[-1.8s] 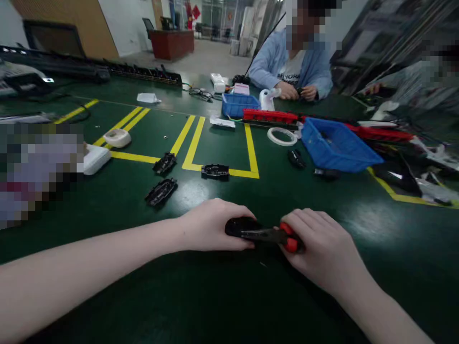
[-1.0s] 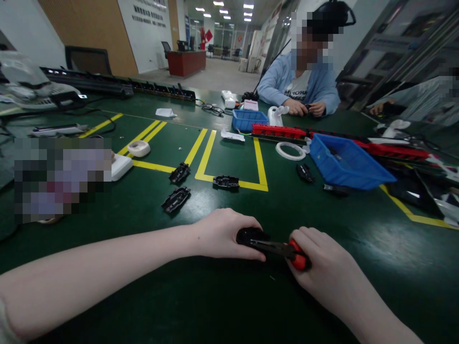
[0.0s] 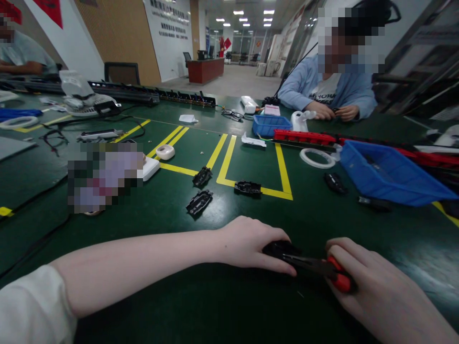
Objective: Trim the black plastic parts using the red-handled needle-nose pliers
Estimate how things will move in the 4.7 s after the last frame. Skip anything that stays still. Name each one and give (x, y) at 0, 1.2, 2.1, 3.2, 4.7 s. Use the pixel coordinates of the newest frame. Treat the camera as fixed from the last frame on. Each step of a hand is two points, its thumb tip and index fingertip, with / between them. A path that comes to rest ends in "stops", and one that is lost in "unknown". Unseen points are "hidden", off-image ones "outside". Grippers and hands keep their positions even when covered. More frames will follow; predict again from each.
red-handled needle-nose pliers: (333, 272) (344, 277) (329, 273) (331, 271) (365, 258)
left hand: (299, 280)/(288, 251) (293, 276)/(294, 253) (291, 277)/(296, 254) (293, 258)/(296, 249) (284, 265)/(282, 249)
right hand: (336, 274)/(327, 263) (330, 280)/(330, 248) (327, 274)/(320, 259) (328, 270)/(321, 252) (379, 282)/(392, 260)

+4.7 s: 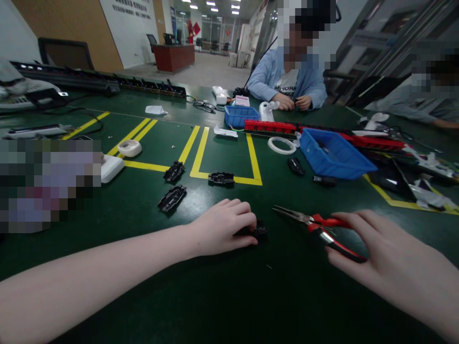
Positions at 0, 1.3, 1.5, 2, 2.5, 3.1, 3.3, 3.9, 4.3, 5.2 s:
red-handled needle-nose pliers: (318, 226) (305, 246) (301, 247) (303, 246) (306, 247) (305, 248) (305, 248) (305, 251) (307, 252) (303, 250)
black plastic part: (254, 230) (247, 225) (245, 226) (246, 226) (246, 225) (248, 224) stops
left hand: (256, 243)/(253, 230) (254, 237)/(255, 232) (253, 238)/(254, 232) (253, 238)/(253, 232) (253, 238)/(252, 233) (252, 235)/(262, 216) (254, 237)/(261, 215) (256, 244)/(252, 223) (257, 249)/(253, 224) (257, 244)/(254, 222)
right hand: (327, 242)/(336, 223) (316, 260)/(313, 228) (313, 263)/(310, 230) (317, 263)/(315, 230) (322, 264)/(319, 231) (314, 266)/(315, 236) (313, 264)/(313, 232) (316, 268)/(312, 235) (319, 268)/(314, 237) (313, 267)/(311, 236)

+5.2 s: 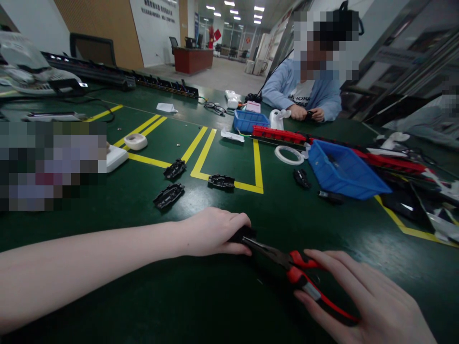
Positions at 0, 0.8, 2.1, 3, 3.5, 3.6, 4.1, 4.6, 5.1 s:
right hand: (305, 288)/(307, 253) (305, 288)/(306, 253) (305, 288)/(304, 251) (305, 284)/(302, 243) (305, 284)/(303, 246) (305, 283)/(304, 247) (305, 279)/(303, 248) (309, 282)/(306, 248) (309, 283)/(307, 250)

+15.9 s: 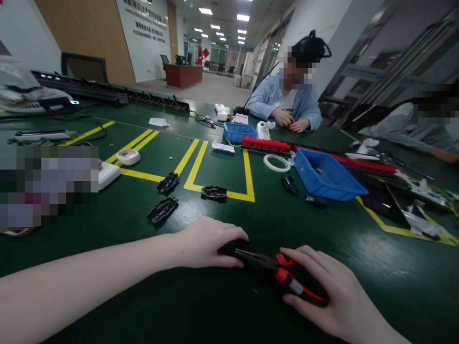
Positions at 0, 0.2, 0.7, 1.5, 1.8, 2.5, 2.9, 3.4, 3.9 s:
right hand: (288, 287)/(283, 250) (292, 281)/(284, 251) (293, 277)/(287, 247) (286, 283)/(280, 250) (291, 277)/(285, 247) (287, 283)/(282, 252) stops

